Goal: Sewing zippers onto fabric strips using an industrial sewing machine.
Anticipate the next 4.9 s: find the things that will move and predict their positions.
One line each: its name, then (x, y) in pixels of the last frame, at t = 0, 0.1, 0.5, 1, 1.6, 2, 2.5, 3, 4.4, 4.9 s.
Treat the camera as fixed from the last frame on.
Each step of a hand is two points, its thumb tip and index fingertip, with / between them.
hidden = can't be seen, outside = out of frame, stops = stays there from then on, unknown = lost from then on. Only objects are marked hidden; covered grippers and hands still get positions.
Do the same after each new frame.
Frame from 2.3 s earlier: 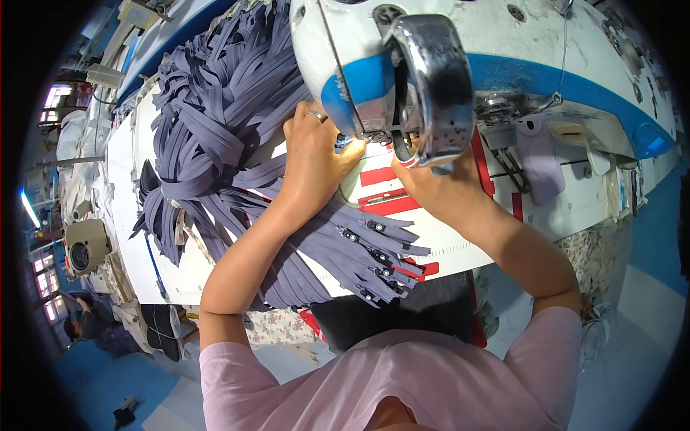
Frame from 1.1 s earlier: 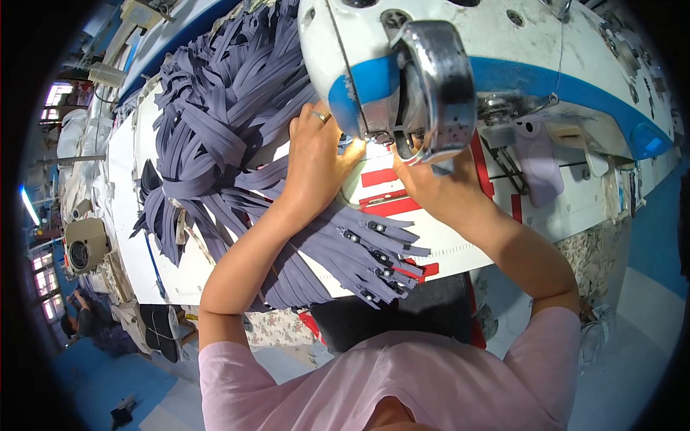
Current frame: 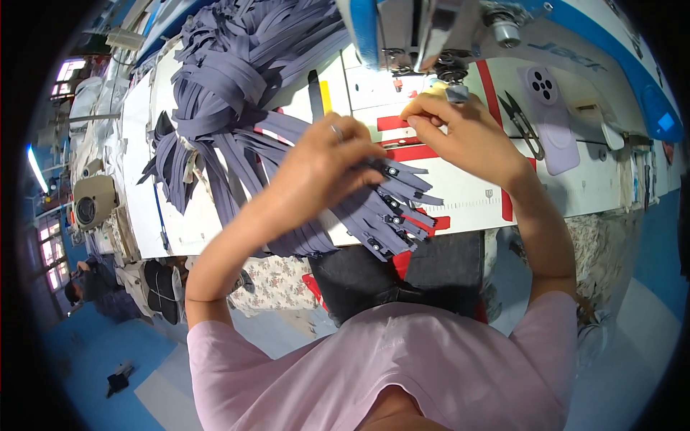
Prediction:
gray-purple zipper: (383, 168) (386, 172) (383, 114) (388, 111) (395, 106) (394, 101) (372, 94) (366, 94) (361, 93) (364, 88)
left hand: (366, 169)/(377, 143) (375, 181)/(384, 159) (376, 117)/(378, 102) (384, 121)/(377, 110) (386, 111)/(384, 102) (387, 109)/(382, 100) (381, 97)/(367, 92) (375, 96)/(367, 84) (371, 97)/(366, 81) (374, 92)/(368, 76)
right hand: (414, 123)/(414, 115) (412, 121)/(411, 114) (442, 95)/(440, 89) (414, 116)/(442, 118) (421, 116)/(432, 108) (421, 111)/(427, 101) (423, 115)/(426, 100) (423, 113)/(423, 93) (430, 113)/(426, 99) (423, 111)/(423, 100)

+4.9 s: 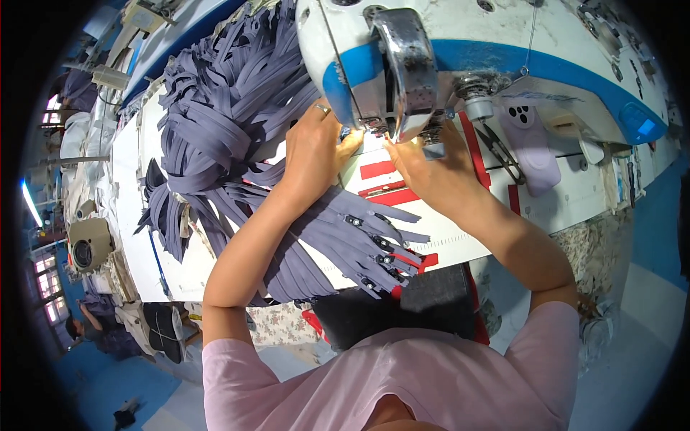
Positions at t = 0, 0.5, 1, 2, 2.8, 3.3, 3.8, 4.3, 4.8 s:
gray-purple zipper: (345, 134) (282, 103) hidden hidden hidden hidden hidden hidden hidden
gray-purple zipper: (342, 215) (342, 215) (358, 218) (372, 158) (347, 140) stops
left hand: (355, 137)/(348, 122) (272, 112)/(263, 106) (356, 210)/(354, 193) (368, 162)/(363, 155) (364, 146)/(355, 132) (358, 146)/(355, 125) (356, 148)/(354, 125) (356, 143)/(356, 121) (355, 143)/(356, 120)
right hand: (404, 152)/(402, 142) (412, 141)/(417, 124) (401, 154)/(407, 145) (398, 162)/(401, 154) (397, 161)/(404, 153) (401, 156)/(404, 147) (415, 156)/(407, 149) (415, 158)/(409, 152) (411, 156)/(411, 154)

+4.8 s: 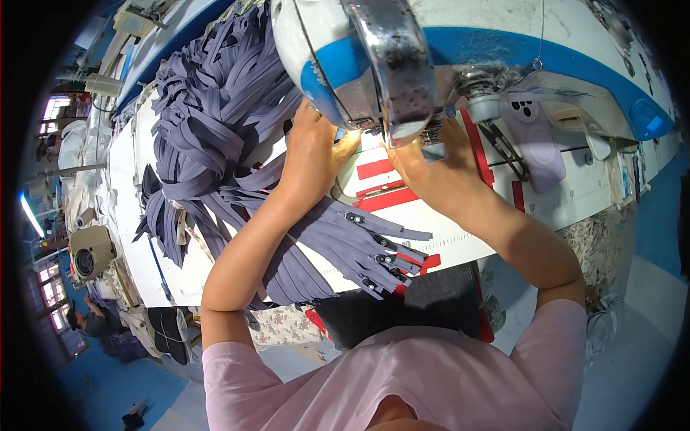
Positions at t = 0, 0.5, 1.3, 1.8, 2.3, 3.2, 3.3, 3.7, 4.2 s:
gray-purple zipper: (340, 135) (338, 135) (321, 137) hidden hidden hidden hidden hidden hidden
gray-purple zipper: (342, 213) (342, 213) (342, 213) (354, 217) (360, 150) (348, 148) (348, 147) (340, 136) (338, 136)
left hand: (351, 140)/(351, 117) (349, 141)/(351, 117) (307, 138)/(301, 124) (337, 218)/(347, 202) (346, 162)/(354, 147) (366, 150)/(359, 144) (364, 147)/(357, 142) (357, 141)/(350, 130) (350, 140)/(345, 127)
right hand: (409, 152)/(410, 150) (407, 153)/(414, 152) (406, 146)/(413, 138) (404, 146)/(414, 140) (402, 150)/(403, 135) (410, 151)/(407, 138) (410, 148)/(403, 134) (412, 148)/(397, 128) (404, 142)/(397, 122)

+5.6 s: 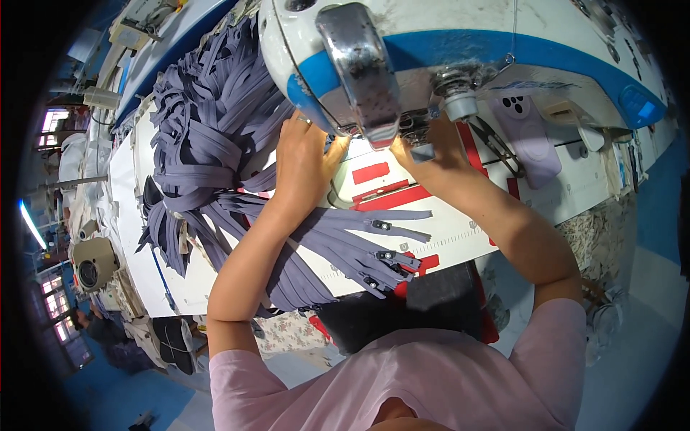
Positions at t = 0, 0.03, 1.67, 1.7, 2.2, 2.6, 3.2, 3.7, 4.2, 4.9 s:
gray-purple zipper: (356, 221) (356, 221) (352, 152) (352, 151) (363, 146) (340, 143) (334, 141) (333, 139) stops
left hand: (341, 148)/(337, 129) (341, 149)/(337, 130) (337, 162)/(338, 149) (338, 163)/(338, 149) (360, 155)/(353, 147) (353, 146)/(344, 139) (348, 145)/(339, 129) (347, 145)/(335, 131) (345, 142)/(335, 127) (341, 141)/(333, 121)
right hand: (401, 136)/(392, 123) (401, 137)/(392, 124) (387, 150)/(401, 140) (387, 150)/(401, 141) (390, 153)/(403, 148) (386, 147)/(390, 133) (385, 144)/(388, 130) (386, 140)/(387, 130) (389, 138)/(391, 128) (374, 145)/(392, 126)

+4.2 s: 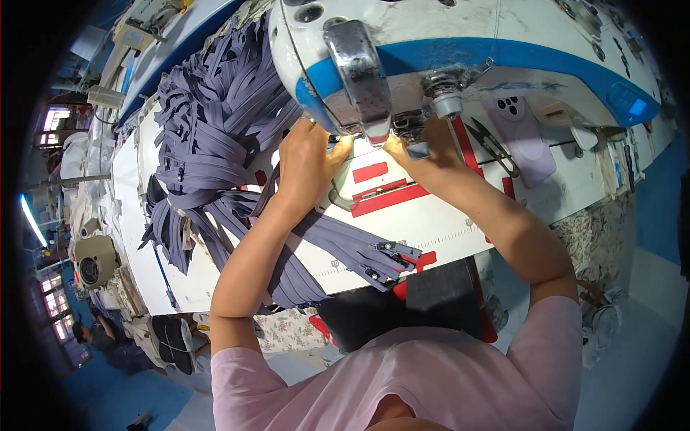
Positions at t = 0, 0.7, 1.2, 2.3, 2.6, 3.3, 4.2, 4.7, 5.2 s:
gray-purple zipper: (333, 139) (331, 138) (221, 131) hidden hidden hidden hidden hidden hidden
gray-purple zipper: (353, 235) (353, 235) (353, 235) (367, 167) (374, 171) (366, 156) (335, 143) stops
left hand: (347, 143)/(337, 128) (343, 142)/(335, 122) (212, 112)/(211, 113) (355, 169)/(354, 154) (360, 182)/(364, 168) (360, 159)/(356, 149) (352, 149)/(343, 136) (343, 145)/(336, 132) (342, 148)/(333, 134)
right hand: (389, 139)/(391, 129) (375, 146)/(393, 128) (403, 135)/(408, 130) (393, 139)/(399, 128) (386, 162)/(384, 148) (393, 154)/(398, 146) (395, 146)/(394, 135) (394, 148)/(398, 144) (394, 146)/(387, 132)

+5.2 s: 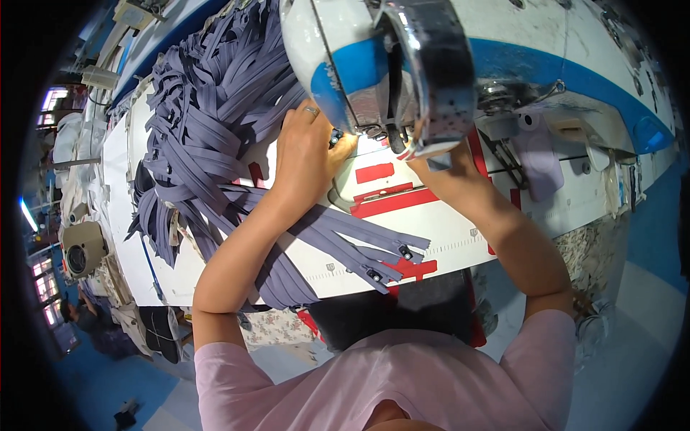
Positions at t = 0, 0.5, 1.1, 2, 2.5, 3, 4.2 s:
gray-purple zipper: (335, 136) (335, 136) (336, 137) (333, 133) (134, 138) hidden hidden
gray-purple zipper: (361, 230) (361, 230) (361, 230) (361, 230) (361, 230) (391, 216) (382, 161)
left hand: (343, 142)/(335, 127) (344, 141)/(335, 126) (346, 143)/(340, 123) (346, 142)/(336, 123) (98, 112)/(89, 108) (372, 213)/(372, 201) (371, 175)/(366, 162)
right hand: (401, 146)/(395, 131) (404, 140)/(393, 125) (413, 132)/(391, 119) (400, 138)/(392, 123) (410, 127)/(414, 119) (409, 132)/(418, 124) (406, 160)/(409, 149)

